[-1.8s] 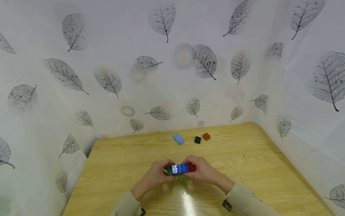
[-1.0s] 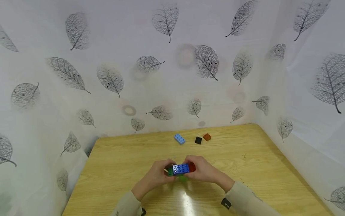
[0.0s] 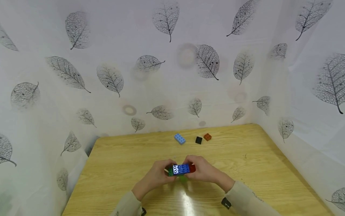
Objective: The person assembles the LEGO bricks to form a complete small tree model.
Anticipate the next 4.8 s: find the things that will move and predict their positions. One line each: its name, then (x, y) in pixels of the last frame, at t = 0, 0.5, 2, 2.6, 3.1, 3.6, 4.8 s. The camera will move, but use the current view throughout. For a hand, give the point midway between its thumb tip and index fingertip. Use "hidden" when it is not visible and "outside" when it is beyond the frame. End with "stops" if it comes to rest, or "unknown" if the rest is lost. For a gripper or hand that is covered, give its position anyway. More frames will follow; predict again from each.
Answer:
right hand: (184, 173) (183, 172) (185, 159) (198, 142) (200, 141) (200, 139) (196, 147)

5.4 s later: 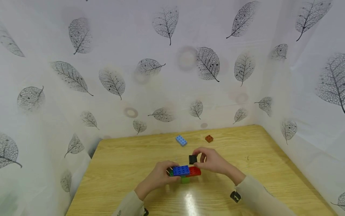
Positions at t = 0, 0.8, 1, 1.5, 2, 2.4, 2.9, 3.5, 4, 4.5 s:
black LEGO brick: (193, 159) (192, 168) stops
left hand: (180, 174) (181, 174) (181, 174) (181, 175) (180, 175) (180, 175) (180, 168) (175, 144) (178, 139) (179, 139)
right hand: (193, 161) (193, 170) stops

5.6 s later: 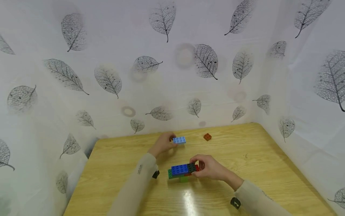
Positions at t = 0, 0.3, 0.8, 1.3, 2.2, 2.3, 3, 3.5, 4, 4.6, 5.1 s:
light blue LEGO brick: (179, 140) (180, 140) (182, 147) (183, 157) (184, 166) stops
left hand: (177, 142) (177, 143) (178, 150) (180, 161) (180, 170) stops
right hand: (190, 170) (190, 170) (190, 170) (190, 170) (190, 170) (191, 169) (188, 167) (188, 168) (188, 169) (196, 151) (207, 139)

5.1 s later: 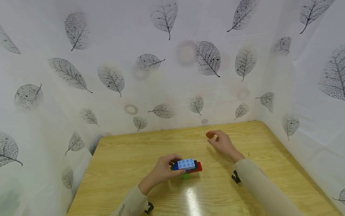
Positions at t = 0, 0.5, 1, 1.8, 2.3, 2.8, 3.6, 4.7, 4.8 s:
brown LEGO brick: (210, 135) (209, 135) (209, 134) (203, 138) (194, 147) (188, 155) (186, 162) stops
right hand: (209, 137) (210, 136) (211, 136) (204, 139) (195, 148) (190, 157) (188, 163) stops

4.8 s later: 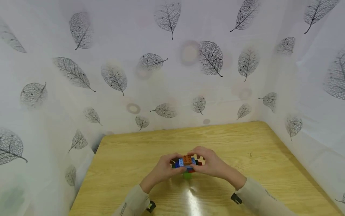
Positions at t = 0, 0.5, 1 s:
dark blue LEGO brick: (183, 167) (182, 157) (181, 151)
black LEGO brick: (197, 162) (192, 156) (192, 150)
light blue LEGO brick: (187, 166) (184, 152) (185, 146)
brown LEGO brick: (187, 160) (183, 147) (184, 142)
green and red LEGO tree base: (187, 172) (184, 163) (185, 157)
left hand: (185, 165) (182, 153) (181, 149)
right hand: (189, 161) (190, 157) (190, 151)

